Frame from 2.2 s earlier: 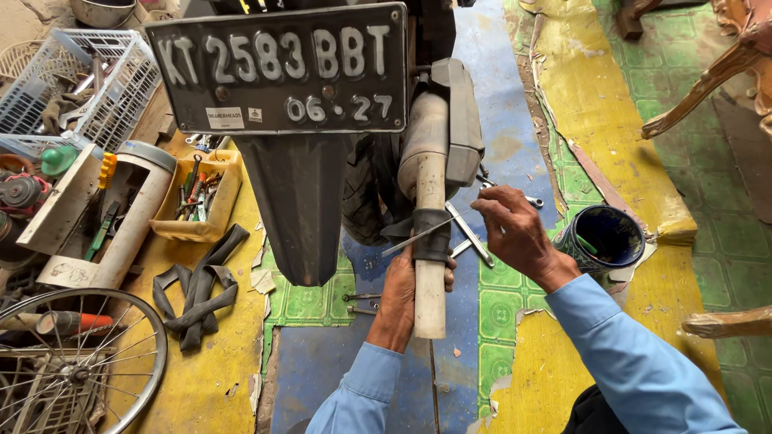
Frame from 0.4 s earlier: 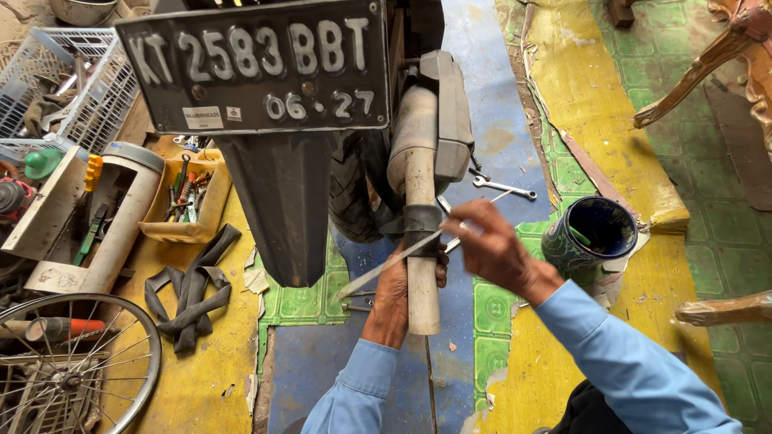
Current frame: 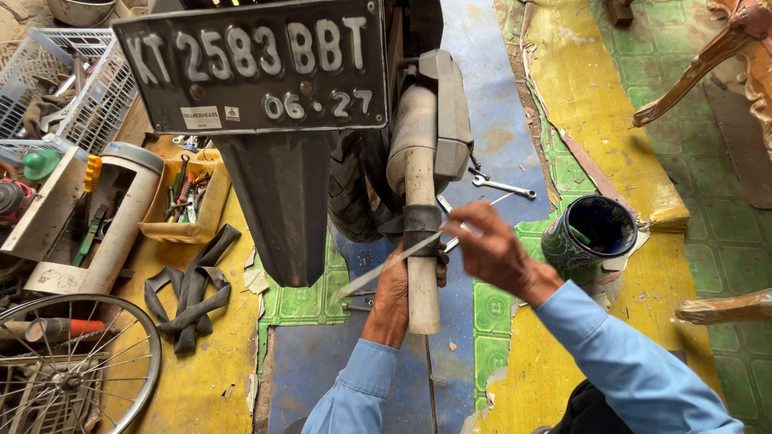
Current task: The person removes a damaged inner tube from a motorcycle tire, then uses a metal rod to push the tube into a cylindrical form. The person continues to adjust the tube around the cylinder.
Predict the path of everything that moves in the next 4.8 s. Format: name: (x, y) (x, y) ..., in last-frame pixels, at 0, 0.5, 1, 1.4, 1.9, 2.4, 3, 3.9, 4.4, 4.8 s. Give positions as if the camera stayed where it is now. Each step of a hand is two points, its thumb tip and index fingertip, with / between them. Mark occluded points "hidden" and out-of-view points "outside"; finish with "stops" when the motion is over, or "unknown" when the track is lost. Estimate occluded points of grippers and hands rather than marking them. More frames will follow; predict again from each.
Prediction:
thin metal rod: (425, 242) (423, 245) (472, 208) (465, 209) (437, 233) (423, 241) (470, 209) (438, 229) (431, 236) (431, 237)
right hand: (463, 227)/(451, 222) (464, 224)/(452, 219) (468, 211)/(460, 204) (466, 215)/(458, 208) (469, 217)/(461, 214) (467, 220)/(460, 218) (480, 211)/(469, 207) (470, 225)/(457, 220) stops

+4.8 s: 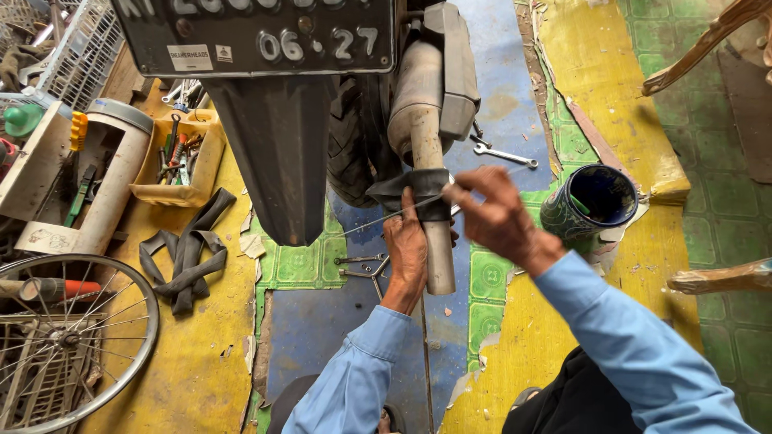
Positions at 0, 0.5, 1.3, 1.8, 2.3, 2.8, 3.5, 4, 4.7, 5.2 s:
thin metal rod: (432, 200) (468, 180) (442, 205) (430, 213) (466, 181) (435, 210) (461, 178) (423, 205) (424, 207) (461, 176)
left hand: (405, 190)/(443, 213) (404, 188)/(441, 206) (402, 193)/(443, 207) (403, 191)/(443, 209) (403, 191)/(443, 208) (406, 192)/(443, 208) (413, 198)/(442, 212) stops
right hand: (470, 190)/(457, 185) (473, 187)/(464, 183) (478, 193)/(468, 188) (474, 193)/(466, 188) (479, 181)/(473, 177) (473, 191)/(466, 186) (471, 175)/(466, 169) (464, 187)/(455, 181) (464, 188)/(456, 183) (467, 180)/(460, 174)

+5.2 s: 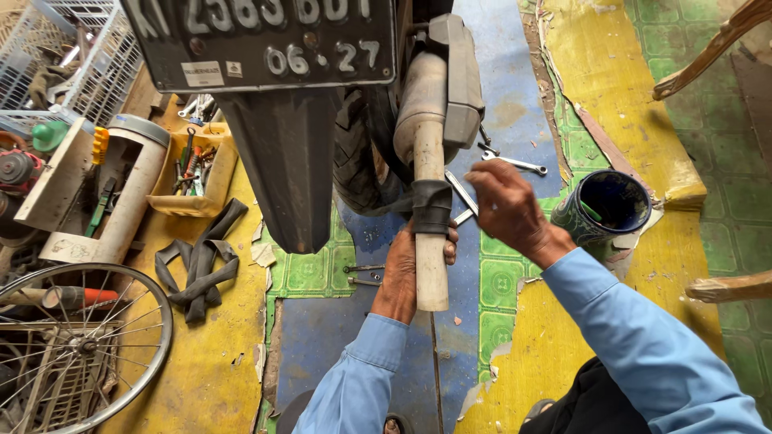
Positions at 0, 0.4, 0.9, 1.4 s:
thin metal rod: (467, 183) (441, 183) (432, 186) (435, 201)
right hand: (473, 187)/(465, 182) (473, 195)/(466, 190) (466, 209)/(465, 205) (468, 209)/(466, 204)

